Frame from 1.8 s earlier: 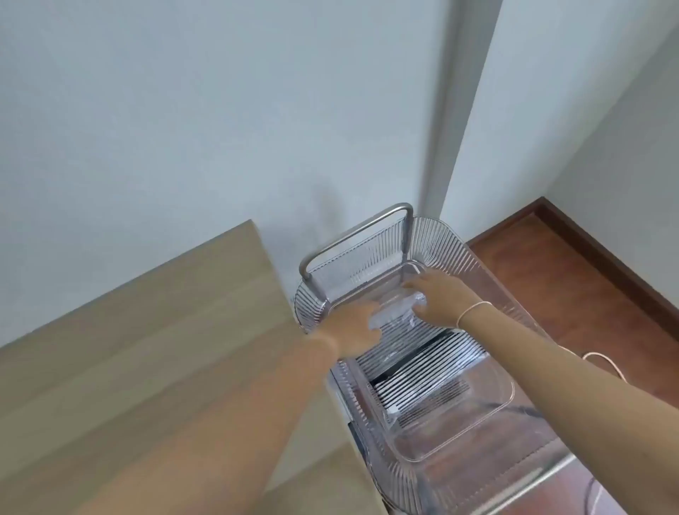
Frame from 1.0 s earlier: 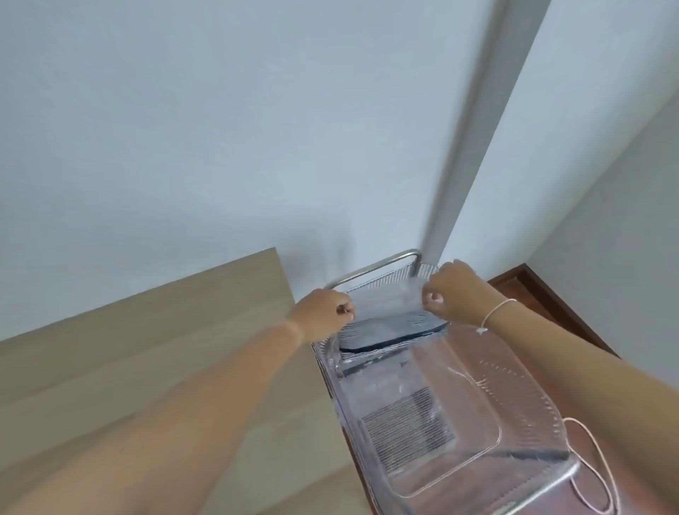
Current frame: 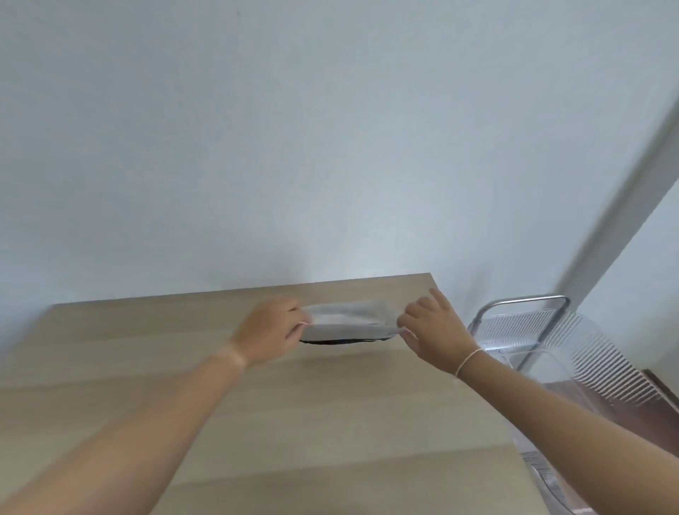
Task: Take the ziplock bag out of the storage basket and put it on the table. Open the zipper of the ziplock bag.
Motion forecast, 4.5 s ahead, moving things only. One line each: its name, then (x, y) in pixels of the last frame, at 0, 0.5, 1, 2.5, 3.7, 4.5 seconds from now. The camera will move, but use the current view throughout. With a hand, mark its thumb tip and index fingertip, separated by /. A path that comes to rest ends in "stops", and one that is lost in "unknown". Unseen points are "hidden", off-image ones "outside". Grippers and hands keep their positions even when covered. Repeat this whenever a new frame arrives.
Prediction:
clear striped ziplock bag with black zipper and white pads inside: (348, 322) (336, 380) (338, 384) (336, 374) (343, 374) (377, 400)
left hand: (302, 321)/(310, 320) (295, 363)/(304, 360) (307, 376)/(310, 361) (309, 338)/(310, 344) (320, 338)/(322, 341) (320, 373)/(331, 369)
right hand: (411, 339)/(412, 335) (368, 367)/(367, 360) (345, 367)/(344, 356) (381, 341)/(386, 345) (377, 335)/(373, 325) (369, 343)/(365, 349)

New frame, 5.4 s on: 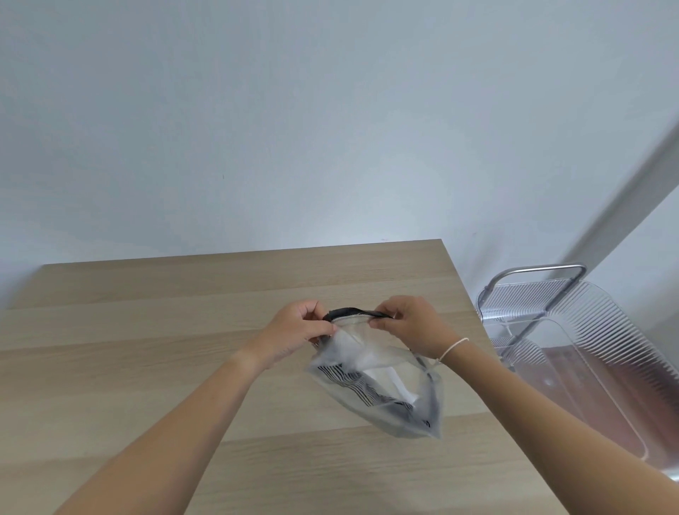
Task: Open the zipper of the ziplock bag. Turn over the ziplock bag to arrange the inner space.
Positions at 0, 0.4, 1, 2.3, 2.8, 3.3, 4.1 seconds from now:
clear striped ziplock bag with black zipper and white pads inside: (380, 374) (378, 366) (370, 339) (368, 355) (373, 324) (351, 339) (389, 364)
left hand: (333, 331)/(324, 327) (335, 323)/(339, 305) (312, 303)/(319, 305) (351, 319)/(353, 315) (339, 308)/(345, 303) (316, 328)/(325, 315) (351, 340)/(356, 331)
right hand: (369, 322)/(369, 324) (382, 312)/(374, 313) (409, 312)/(400, 306) (375, 304)/(370, 294) (403, 335)/(391, 323) (378, 321)/(384, 318) (370, 336)/(369, 315)

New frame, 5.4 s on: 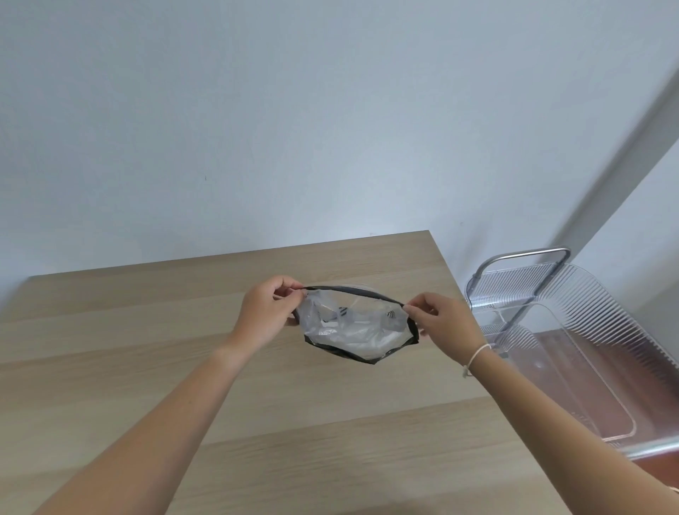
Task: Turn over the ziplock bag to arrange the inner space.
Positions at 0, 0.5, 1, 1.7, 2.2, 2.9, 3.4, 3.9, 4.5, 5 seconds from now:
clear striped ziplock bag with black zipper and white pads inside: (356, 324) (356, 325) (345, 312) (355, 305) (344, 305) (345, 298) (359, 295) (350, 303) (350, 301) (353, 272)
left hand: (301, 292)/(306, 292) (306, 314)/(307, 297) (264, 285)/(270, 266) (333, 293)/(331, 295) (337, 273)/(335, 278) (319, 243)/(321, 247) (278, 268)/(272, 244) (306, 316)/(303, 304) (322, 296)/(321, 283) (299, 300)/(293, 291)
right hand: (406, 307)/(405, 313) (406, 325)/(407, 325) (406, 301)/(401, 303) (369, 293)/(364, 280) (358, 297)/(360, 302) (387, 306)/(388, 283) (384, 253)/(381, 255) (415, 265)/(436, 243) (347, 260)/(359, 264) (365, 212)/(379, 221)

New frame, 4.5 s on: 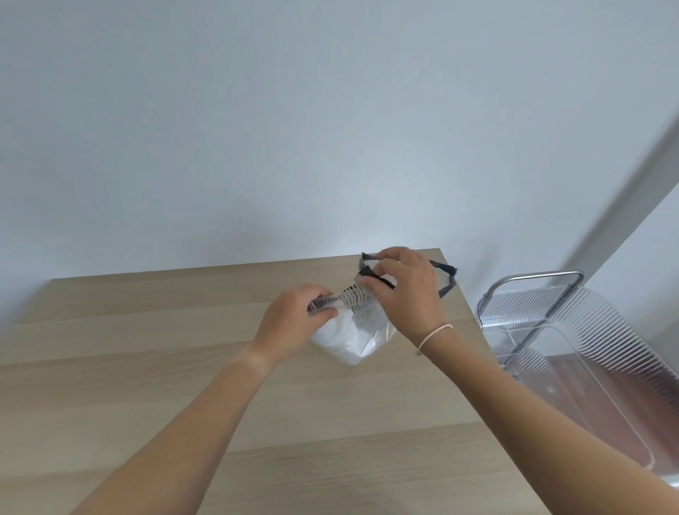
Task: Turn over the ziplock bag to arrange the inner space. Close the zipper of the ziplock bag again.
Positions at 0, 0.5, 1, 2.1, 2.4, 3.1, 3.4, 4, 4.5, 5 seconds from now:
clear striped ziplock bag with black zipper and white pads inside: (363, 316) (368, 288) (369, 321) (374, 307) (359, 314) (361, 314) stops
left hand: (335, 310)/(334, 297) (312, 313)/(307, 304) (342, 270)/(354, 274) (373, 279)/(360, 273) (370, 273)/(370, 273) (370, 265)/(361, 270) (371, 260)/(364, 266) (368, 263)/(363, 272) (372, 265)/(366, 273) (364, 280)/(329, 279)
right hand: (362, 276)/(373, 280) (382, 231)/(395, 240) (381, 291)/(385, 260) (382, 251)/(390, 250) (392, 257)/(392, 258) (391, 254)/(402, 254) (389, 254)/(400, 255) (390, 259)/(398, 258) (388, 253)/(396, 256) (401, 249)/(406, 252)

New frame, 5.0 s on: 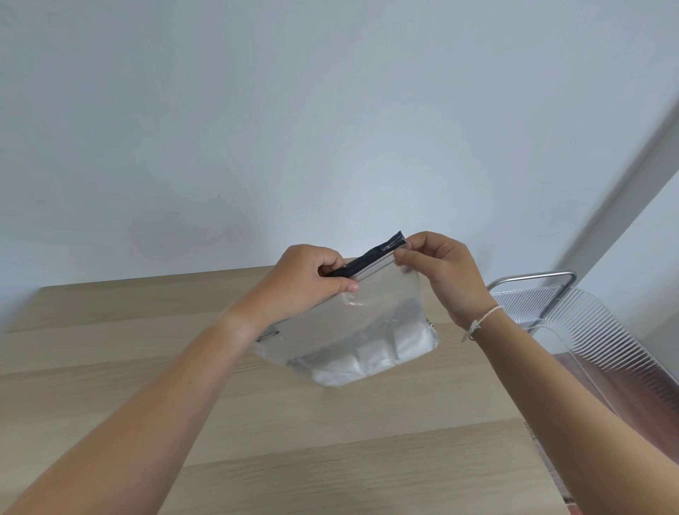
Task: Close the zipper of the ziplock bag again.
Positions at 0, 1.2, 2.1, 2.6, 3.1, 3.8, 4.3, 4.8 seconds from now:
clear striped ziplock bag with black zipper and white pads inside: (359, 322) (361, 329) (364, 324) (359, 305) (365, 312) (373, 309) (376, 319) (370, 321)
left hand: (357, 286)/(322, 285) (360, 280)/(354, 292) (375, 284)/(360, 287) (356, 288)/(341, 293) (350, 290)/(334, 295) (335, 292)/(315, 293) (323, 295)/(312, 293) (316, 289)/(304, 293)
right hand: (393, 254)/(399, 257) (387, 269)/(394, 275) (383, 260)/(387, 274) (400, 246)/(405, 266) (418, 240)/(424, 260) (438, 246)/(440, 266) (442, 250)/(442, 267) (440, 256)/(437, 272)

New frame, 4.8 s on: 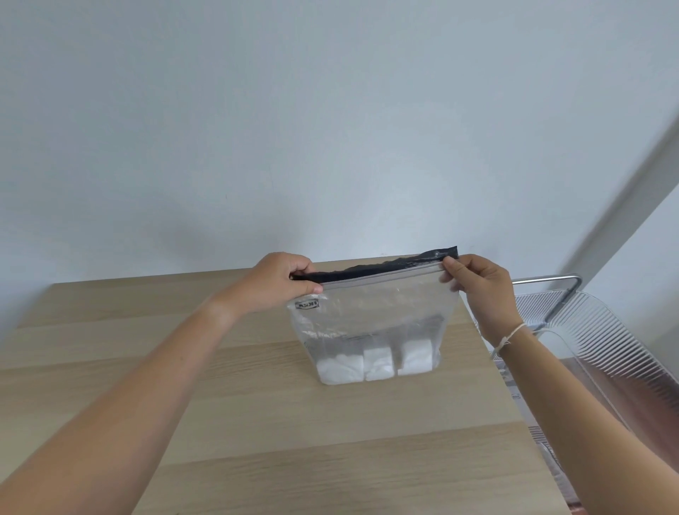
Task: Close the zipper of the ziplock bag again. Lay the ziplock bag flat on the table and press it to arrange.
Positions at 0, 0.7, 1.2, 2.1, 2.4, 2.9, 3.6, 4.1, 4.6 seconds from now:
clear striped ziplock bag with black zipper and white pads inside: (375, 321) (370, 321) (368, 322) (363, 314) (356, 353) (349, 379) stops
left hand: (321, 289)/(310, 293) (306, 285)/(306, 286) (302, 279)/(315, 284) (306, 325)/(315, 319) (302, 332)/(308, 335) (329, 346)/(319, 319) (337, 353)/(327, 326) (334, 342)/(328, 324) (334, 346)/(325, 321)
right hand: (445, 258)/(441, 273) (438, 279)/(439, 281) (442, 277)/(438, 280) (410, 333)/(405, 324) (403, 343)/(400, 347) (361, 346)/(373, 316) (357, 349)/(363, 323) (352, 342)/(358, 319) (368, 342)/(376, 318)

